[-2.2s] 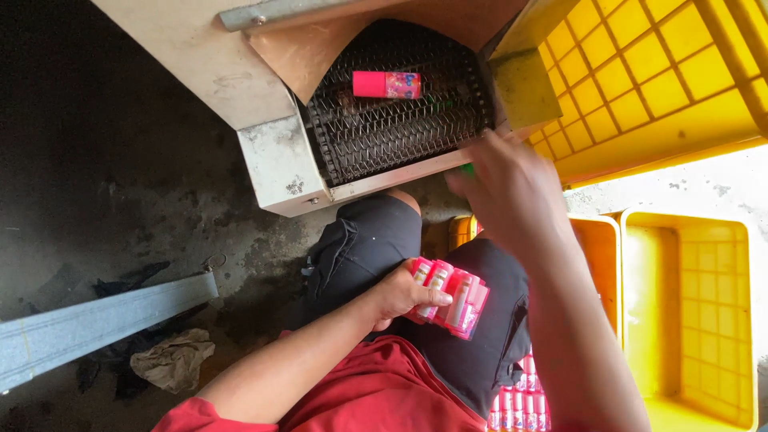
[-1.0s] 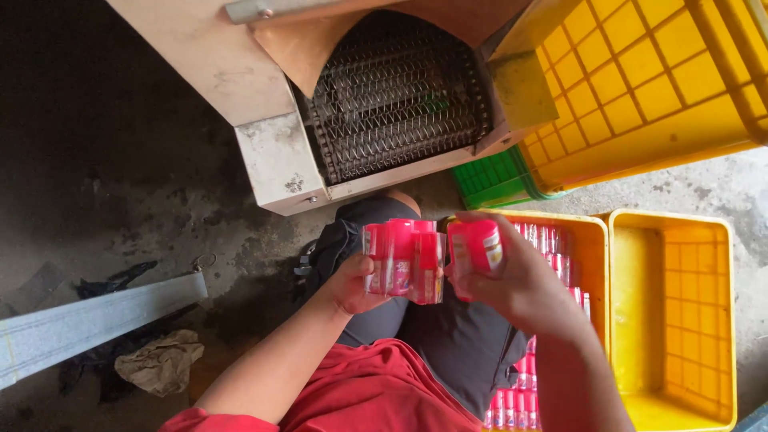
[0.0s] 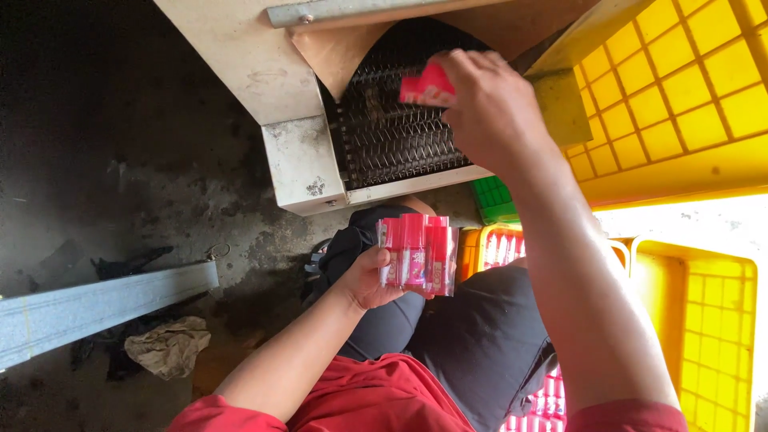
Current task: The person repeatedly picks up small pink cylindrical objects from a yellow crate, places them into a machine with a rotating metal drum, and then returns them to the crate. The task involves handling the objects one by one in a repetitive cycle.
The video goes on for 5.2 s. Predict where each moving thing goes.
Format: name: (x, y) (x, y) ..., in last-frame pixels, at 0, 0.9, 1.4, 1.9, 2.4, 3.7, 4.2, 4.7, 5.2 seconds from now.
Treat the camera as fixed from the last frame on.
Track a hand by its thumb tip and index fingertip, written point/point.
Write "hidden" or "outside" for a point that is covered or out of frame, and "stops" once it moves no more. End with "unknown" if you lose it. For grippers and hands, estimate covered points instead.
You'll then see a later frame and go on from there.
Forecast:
pink bottle: (430, 86) (417, 104) (409, 49) (409, 49) hidden hidden hidden hidden hidden
pink bottle: hidden hidden hidden (468, 185) (421, 101) hidden hidden hidden hidden
pink bottle: hidden hidden hidden hidden hidden (409, 116) (424, 60) (424, 60) hidden
pink bottle: hidden hidden hidden hidden hidden hidden (448, 245) (473, 223) (427, 111)
left hand: (386, 259)/(424, 245) (396, 257)/(425, 239) (397, 252)/(424, 228) (391, 253)/(426, 229) (398, 251)/(442, 230) (399, 256)/(444, 232) (397, 257)/(431, 232) (403, 257)/(427, 232) (410, 257)/(443, 238)
right hand: (457, 113)/(439, 68) (447, 136)/(442, 95) (434, 275)/(446, 234) (473, 210)/(469, 143) (444, 110)/(446, 82) (438, 110)/(428, 91) (433, 265)/(455, 210) (464, 236)/(481, 169) (450, 113)/(431, 103)

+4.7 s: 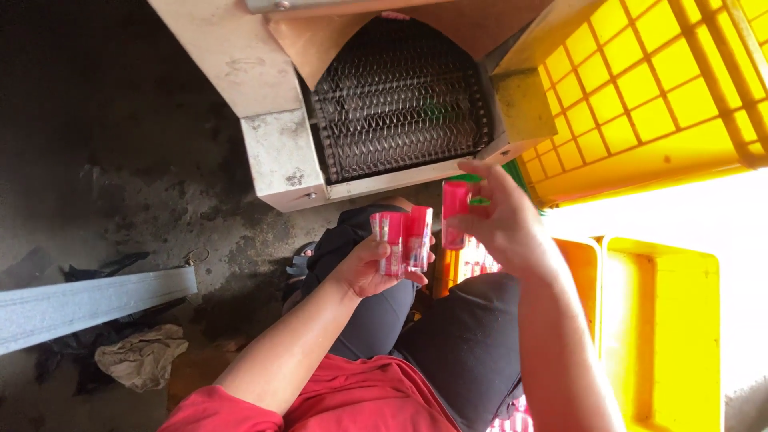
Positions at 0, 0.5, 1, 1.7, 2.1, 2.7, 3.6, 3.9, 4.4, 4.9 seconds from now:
bunch of pink bottles: (401, 240) (406, 239) (403, 238) (401, 241) (402, 239) (402, 236) (411, 235) (412, 233) (408, 230) (415, 224)
pink bottle: (455, 214) (410, 104) (417, 67) hidden hidden hidden hidden hidden hidden hidden
pink bottle: hidden (423, 236) (422, 233) (401, 124) (379, 101) (374, 45) hidden hidden hidden hidden
pink bottle: hidden hidden hidden hidden hidden (429, 210) (381, 89) (380, 43) (380, 43) hidden
pink bottle: hidden hidden hidden hidden hidden hidden hidden (424, 229) (418, 226) (405, 96)
left hand: (387, 248)/(411, 224) (393, 248)/(426, 230) (397, 249)/(416, 226) (413, 249)/(423, 221) (403, 244)/(421, 221) (417, 234)/(424, 217) (425, 242)/(426, 220) (426, 251)/(426, 228) (429, 248)/(427, 220) (411, 220)/(415, 203)
right hand: (446, 226)/(462, 161) (432, 106)/(413, 96) (405, 258)/(422, 197) (415, 146)/(391, 85) (401, 128)/(392, 93) (424, 235)/(424, 195) (422, 124)/(406, 89) (418, 254)/(432, 211) (413, 268)/(429, 230) (436, 109)/(426, 89)

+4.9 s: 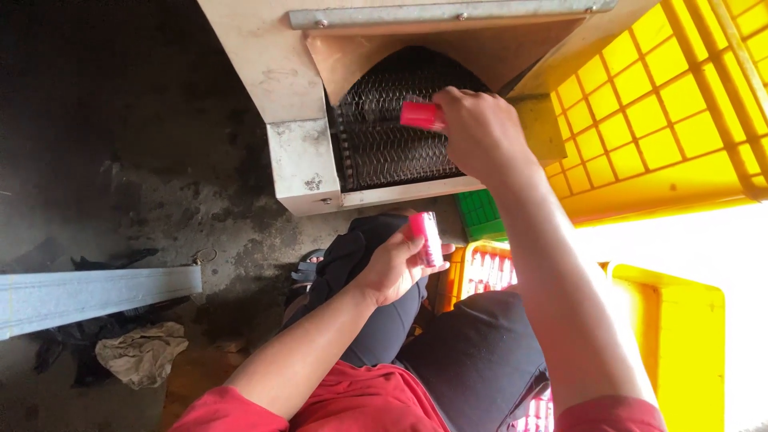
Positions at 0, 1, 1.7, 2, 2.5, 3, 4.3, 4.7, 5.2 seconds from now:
bunch of pink bottles: (426, 239) (401, 138) (400, 88) hidden hidden hidden hidden hidden hidden
bunch of pink bottles: hidden hidden hidden hidden (481, 285) (462, 284) (513, 278) (563, 272) (460, 246)
left hand: (422, 234)/(426, 218) (433, 242)/(427, 231) (471, 257)/(467, 246) (508, 293)/(498, 277) (495, 304)/(457, 282) (463, 302)/(435, 283) (521, 288)/(509, 275) (565, 268)/(562, 259) (458, 236)/(466, 236)
right hand: (452, 129)/(444, 110) (422, 156)/(414, 129) (611, 282)/(609, 262) (573, 333)/(579, 322) (484, 294)/(512, 280) (470, 296)/(494, 277) (507, 293)/(520, 271) (573, 292)/(593, 250) (508, 231)/(516, 178)

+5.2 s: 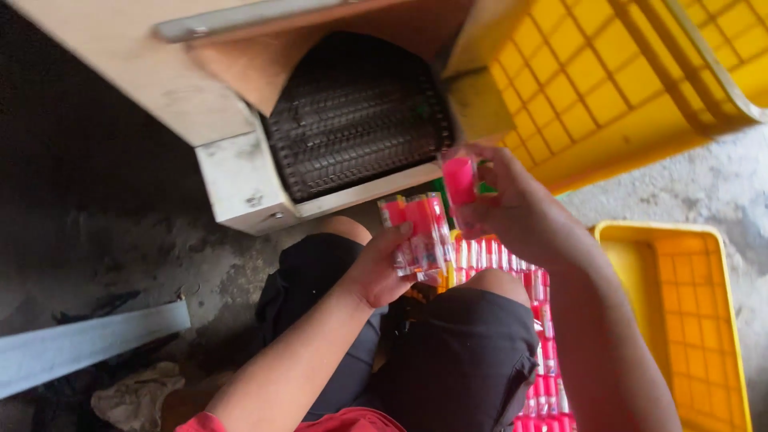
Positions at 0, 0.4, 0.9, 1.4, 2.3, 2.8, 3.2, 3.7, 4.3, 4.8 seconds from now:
bunch of pink bottles: (416, 234) (363, 226) (368, 199) (370, 195) (377, 202) (380, 208) (379, 204) (362, 196) (371, 198) (375, 195)
pink bottle: (461, 186) (386, 117) (350, 96) (338, 55) hidden hidden hidden hidden hidden hidden
pink bottle: hidden hidden hidden hidden (304, 79) (288, 33) (288, 33) hidden hidden hidden
pink bottle: hidden hidden hidden hidden hidden (411, 185) (355, 97) (339, 85) (339, 85) hidden
pink bottle: hidden hidden hidden hidden hidden hidden (389, 197) (368, 188) (352, 106) (334, 74)
left hand: (411, 223)/(421, 222) (349, 210)/(372, 202) (358, 188)/(367, 181) (382, 198)/(376, 178) (374, 203)/(389, 187) (396, 203)/(394, 182) (381, 202)/(392, 184) (362, 200)/(363, 184) (366, 200)/(373, 175) (379, 207)/(366, 173)
right hand: (461, 209)/(463, 150) (398, 147)/(396, 102) (374, 111)/(364, 89) (384, 229)/(386, 149) (371, 118)/(357, 88) (418, 210)/(417, 157) (383, 106)/(370, 82) (379, 160)/(366, 121) (378, 113)/(372, 86) (386, 160)/(391, 150)

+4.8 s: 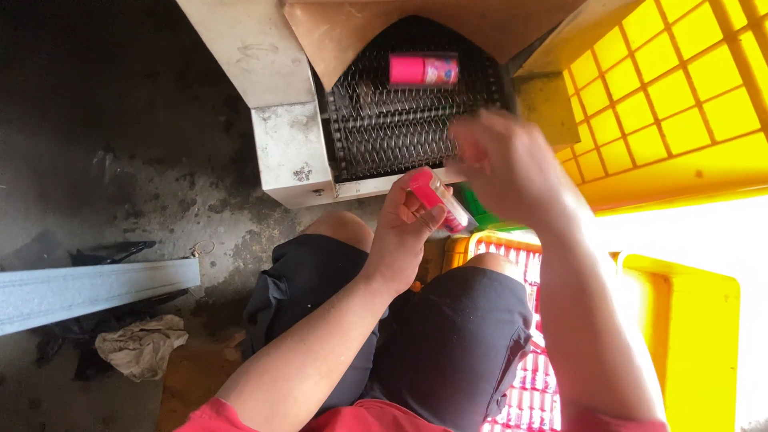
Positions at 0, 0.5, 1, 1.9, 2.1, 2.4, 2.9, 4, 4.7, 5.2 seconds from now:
bunch of pink bottles: (437, 199) (435, 192) (404, 104) hidden hidden hidden hidden hidden hidden hidden
left hand: (441, 213)/(430, 176) (440, 200)/(421, 176) (453, 209)/(433, 180) (488, 295)/(475, 280) (481, 304)/(467, 289) (502, 311)/(476, 291) (496, 313)/(463, 302) (507, 314)/(481, 298) (494, 317)/(482, 300) (503, 317)/(500, 304)
right hand: (458, 167)/(467, 157) (444, 214)/(447, 180) (438, 118)/(420, 79) (531, 327)/(540, 312) (499, 324)/(504, 307) (504, 306)/(512, 306) (514, 311)/(555, 302) (510, 314)/(530, 290) (514, 319)/(527, 299) (513, 316)/(521, 296)

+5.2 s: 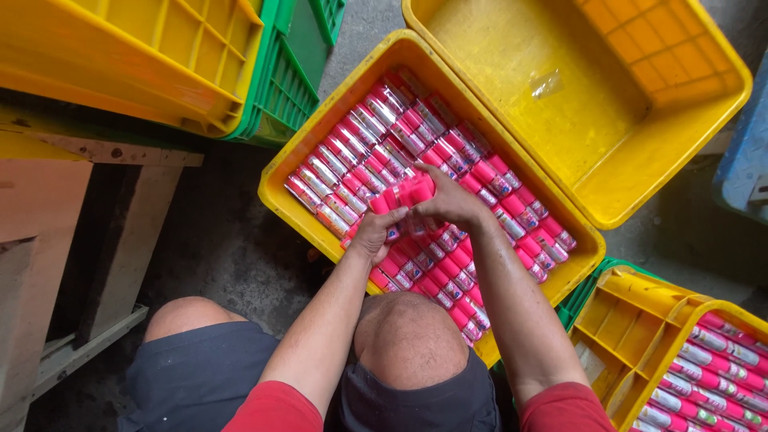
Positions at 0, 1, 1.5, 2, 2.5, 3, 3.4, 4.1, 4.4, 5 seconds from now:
bunch of pink bottles: (402, 199) outside outside outside outside outside outside outside stops
left hand: (407, 214)/(398, 198) outside/(35, 423) outside outside outside/(136, 428) outside outside outside stops
right hand: (405, 214)/(410, 167) outside/(21, 328) outside outside outside outside outside outside outside outside

